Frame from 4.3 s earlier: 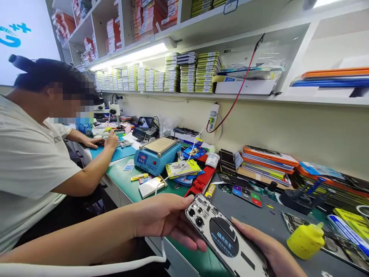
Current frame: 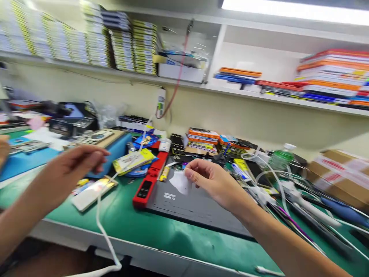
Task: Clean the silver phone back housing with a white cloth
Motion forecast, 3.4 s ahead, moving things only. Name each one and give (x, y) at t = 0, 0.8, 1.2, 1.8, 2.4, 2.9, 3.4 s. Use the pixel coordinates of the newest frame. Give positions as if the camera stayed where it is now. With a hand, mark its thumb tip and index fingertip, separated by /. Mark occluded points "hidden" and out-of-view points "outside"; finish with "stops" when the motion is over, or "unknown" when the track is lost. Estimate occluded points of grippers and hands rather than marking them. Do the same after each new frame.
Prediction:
silver phone back housing: (92, 138) (92, 138) (92, 138) (92, 138) (91, 134) (81, 133) (8, 130)
white cloth: (180, 182) (98, 153) (125, 147) (126, 147) (122, 144) (117, 135) (82, 136)
left hand: (102, 154)/(105, 154) (98, 154)/(97, 168) (74, 142)/(75, 143) (77, 145)/(77, 137) (78, 136)/(84, 141) (68, 137)/(71, 140) outside
right hand: (185, 169)/(185, 175) (117, 135)/(120, 143) (128, 131)/(131, 137) (129, 133)/(133, 140) (125, 131)/(131, 137) (119, 122)/(123, 127) (87, 126)/(91, 125)

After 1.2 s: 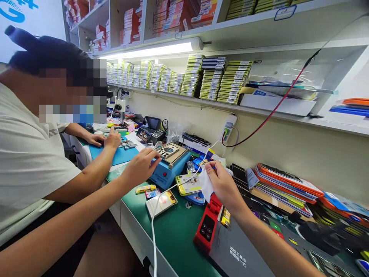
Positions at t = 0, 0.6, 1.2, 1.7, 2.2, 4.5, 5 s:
silver phone back housing: (168, 152) (168, 152) (166, 152) (163, 151) (133, 143) hidden (163, 151)
white cloth: (206, 183) (205, 182) (204, 179) (197, 165) (162, 154) (175, 155) (175, 155)
left hand: (161, 160)/(160, 160) (159, 160)/(159, 153) (159, 152)/(160, 156) (156, 153)/(156, 155) (120, 154)/(117, 152) unknown
right hand: (205, 163)/(204, 169) (205, 165)/(204, 171) (203, 163)/(204, 169) (197, 151)/(197, 155) (165, 145)/(167, 143) (204, 179)/(198, 179) (206, 186)/(201, 188)

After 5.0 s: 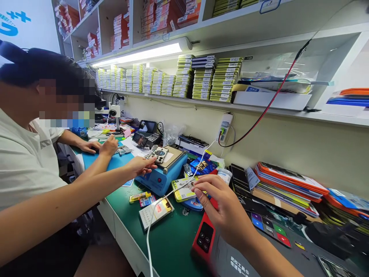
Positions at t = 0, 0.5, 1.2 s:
left hand: (156, 158)/(155, 161) (155, 157)/(154, 160) (161, 159)/(156, 151)
right hand: (199, 191)/(193, 194) (205, 199)/(200, 201) (214, 210)/(208, 212)

